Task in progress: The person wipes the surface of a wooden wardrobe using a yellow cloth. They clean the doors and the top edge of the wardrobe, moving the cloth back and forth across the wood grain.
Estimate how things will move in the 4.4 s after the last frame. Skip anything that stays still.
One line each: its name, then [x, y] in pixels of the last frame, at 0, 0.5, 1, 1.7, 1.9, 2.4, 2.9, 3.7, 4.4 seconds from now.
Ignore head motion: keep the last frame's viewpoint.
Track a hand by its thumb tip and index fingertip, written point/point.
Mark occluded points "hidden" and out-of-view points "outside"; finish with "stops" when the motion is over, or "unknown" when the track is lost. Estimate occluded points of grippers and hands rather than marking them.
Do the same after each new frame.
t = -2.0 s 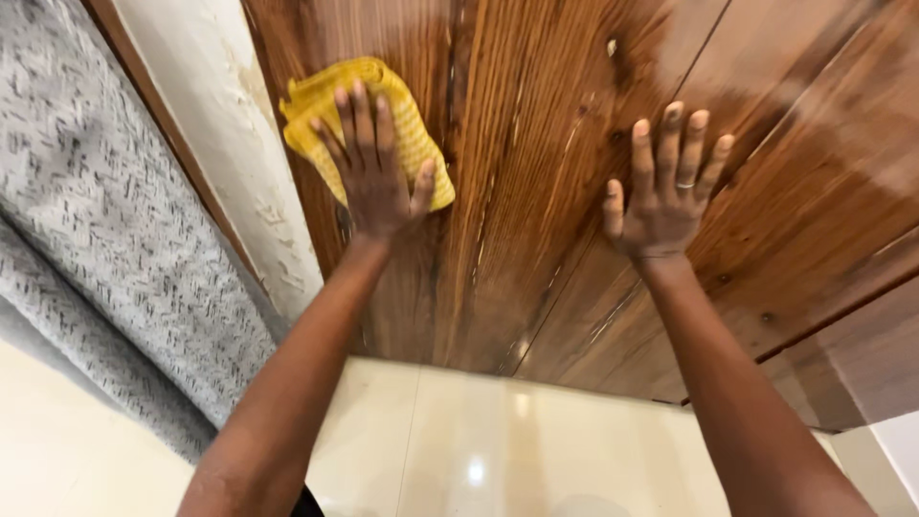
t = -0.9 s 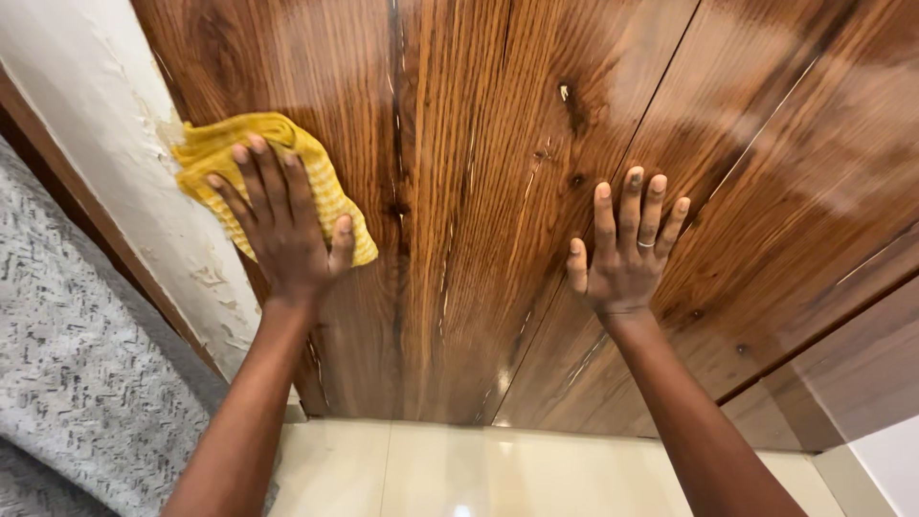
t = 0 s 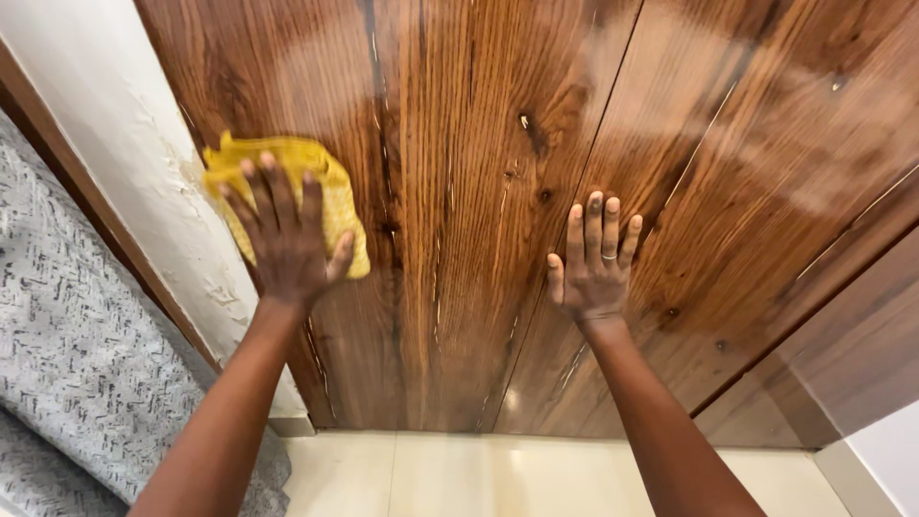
yellow checked cloth: [287, 205] [330, 186] [401, 255] [486, 193] [492, 232] [553, 220] [607, 222] [678, 211] [651, 206]
left hand: [349, 228]/[304, 172] [389, 208]/[356, 151] [446, 275]/[435, 229] [534, 219]/[526, 160] [540, 243]/[534, 192] [567, 251]/[568, 197] [450, 223]/[433, 155] [421, 215]/[413, 149] [421, 216]/[414, 149]
right hand: [553, 253]/[579, 206] [558, 253]/[579, 207] [557, 265]/[580, 224] [549, 287]/[577, 249] [543, 301]/[572, 260] [546, 300]/[543, 224] [547, 216]/[595, 172] [609, 214]/[653, 164] [589, 213]/[627, 163]

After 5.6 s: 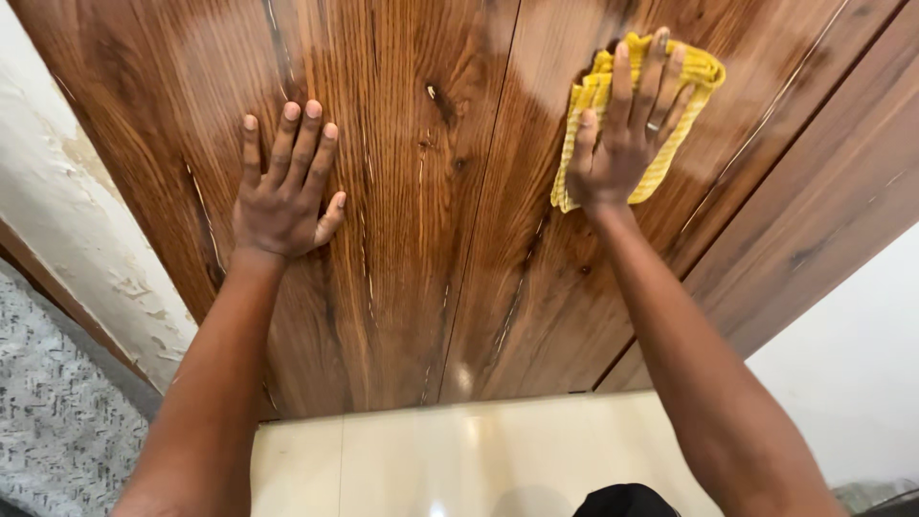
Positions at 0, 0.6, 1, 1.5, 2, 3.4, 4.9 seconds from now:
yellow checked cloth: [633, 121] [635, 161] [605, 211] [512, 139] [631, 129] [525, 265] [553, 249]
left hand: [343, 190]/[327, 121] [342, 193]/[328, 124] [341, 193]/[328, 125] [340, 191]/[328, 124] [338, 191]/[326, 126] [330, 196]/[308, 141] [332, 197]/[314, 144]
right hand: [596, 105]/[625, 45] [604, 147]/[642, 95] [569, 191]/[615, 152] [449, 149]/[458, 90] [584, 117]/[617, 57] [487, 252]/[529, 224] [503, 274]/[498, 237]

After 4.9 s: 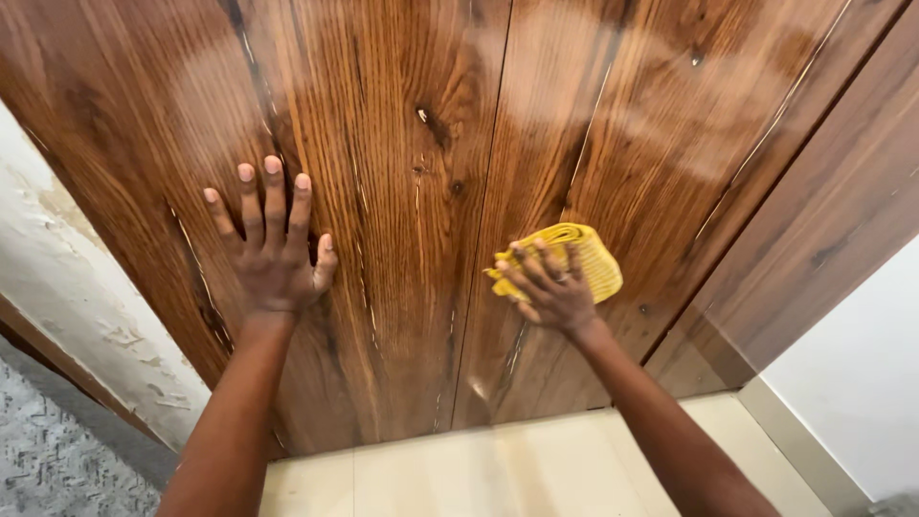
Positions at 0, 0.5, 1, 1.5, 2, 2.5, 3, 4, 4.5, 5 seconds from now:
yellow checked cloth: [560, 264] [548, 217] [594, 255] [655, 284] [611, 344] [557, 330] [526, 329] [605, 366] [520, 385] [606, 362]
left hand: [323, 228]/[301, 174] [322, 228]/[299, 172] [320, 226]/[297, 170] [319, 230]/[300, 167] [323, 227]/[298, 168] [317, 232]/[293, 170] [312, 234]/[283, 175] stops
right hand: [509, 293]/[502, 256] [492, 223]/[509, 175] [546, 261]/[563, 221] [648, 269]/[697, 249] [632, 323]/[663, 330] [554, 303]/[608, 309] [484, 348]/[484, 318] [630, 348]/[650, 360] [562, 366]/[537, 350] [644, 345]/[616, 328]

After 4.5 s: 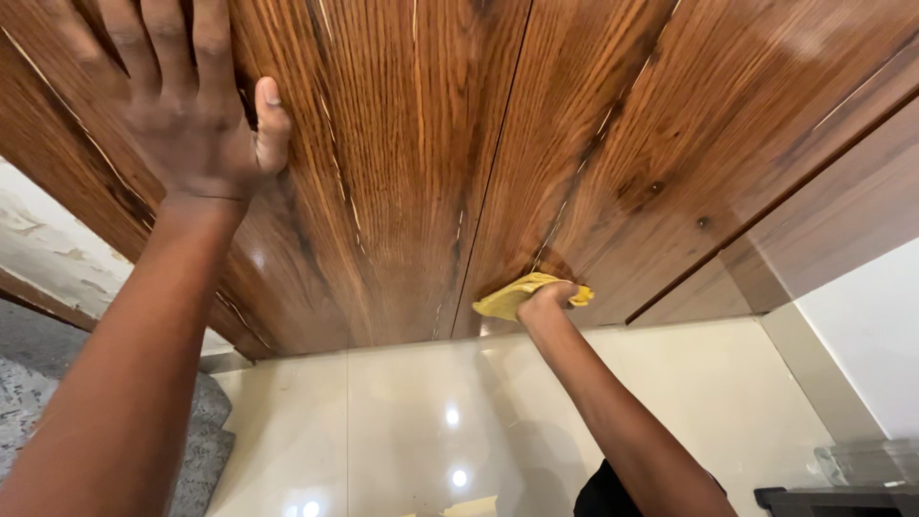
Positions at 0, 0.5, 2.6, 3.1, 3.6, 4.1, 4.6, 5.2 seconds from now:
yellow checked cloth: [528, 296] [627, 278] [590, 325] [642, 284] [706, 209] [697, 206] [673, 186] [679, 186]
right hand: [577, 279]/[550, 260] [675, 262]/[645, 241] [614, 303]/[588, 289] [667, 265]/[648, 254] [675, 196]/[741, 202] [658, 205]/[721, 198] [622, 180]/[695, 170] [616, 195]/[689, 162]

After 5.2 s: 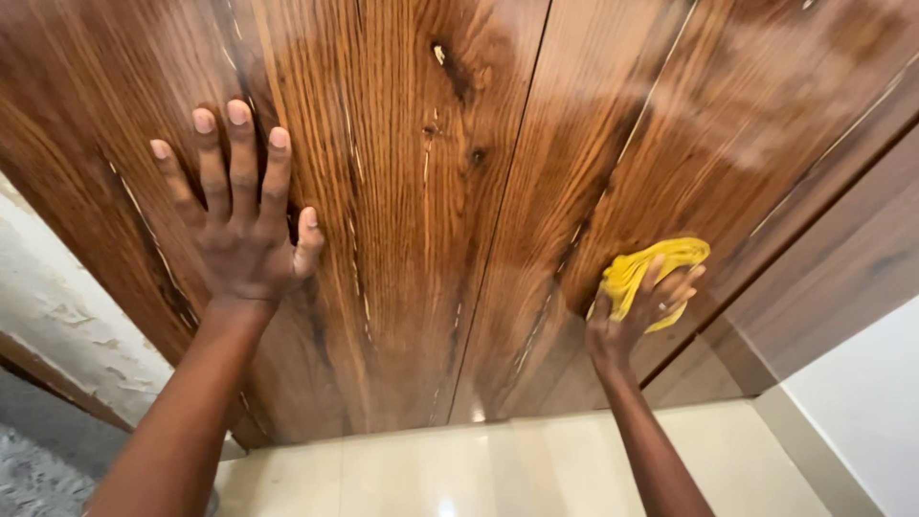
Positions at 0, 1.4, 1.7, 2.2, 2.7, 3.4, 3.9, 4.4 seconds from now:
yellow checked cloth: [650, 281] [398, 219] [413, 298] [430, 227] [431, 366] [428, 294] [437, 397] [430, 403]
left hand: [305, 202]/[279, 129] [450, 233]/[381, 165] [438, 303]/[448, 256] [491, 257]/[490, 189] [453, 394]/[484, 364] [482, 316]/[484, 269] [452, 414]/[477, 394] [439, 422]/[470, 405]
right hand: [598, 288]/[656, 262] [511, 138]/[486, 77] [522, 149]/[500, 85] [530, 148]/[521, 78] [539, 152]/[536, 91] [542, 153]/[543, 89] unknown

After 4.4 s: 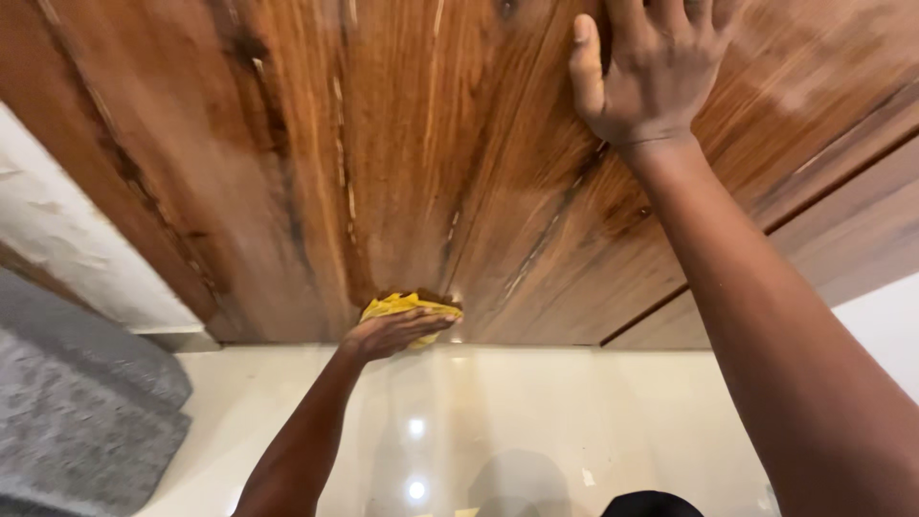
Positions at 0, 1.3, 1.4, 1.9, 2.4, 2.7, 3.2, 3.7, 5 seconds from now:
yellow checked cloth: [411, 317] [369, 180] [372, 200] [374, 254] [378, 280] [378, 267] [385, 16] [375, 135] [326, 51]
left hand: [417, 337]/[451, 324] [429, 211]/[418, 142] [427, 226]/[420, 166] [421, 276]/[421, 233] [416, 300]/[424, 265] [424, 284]/[429, 243] [484, 69]/outside [453, 161]/[423, 72] [376, 54]/outside

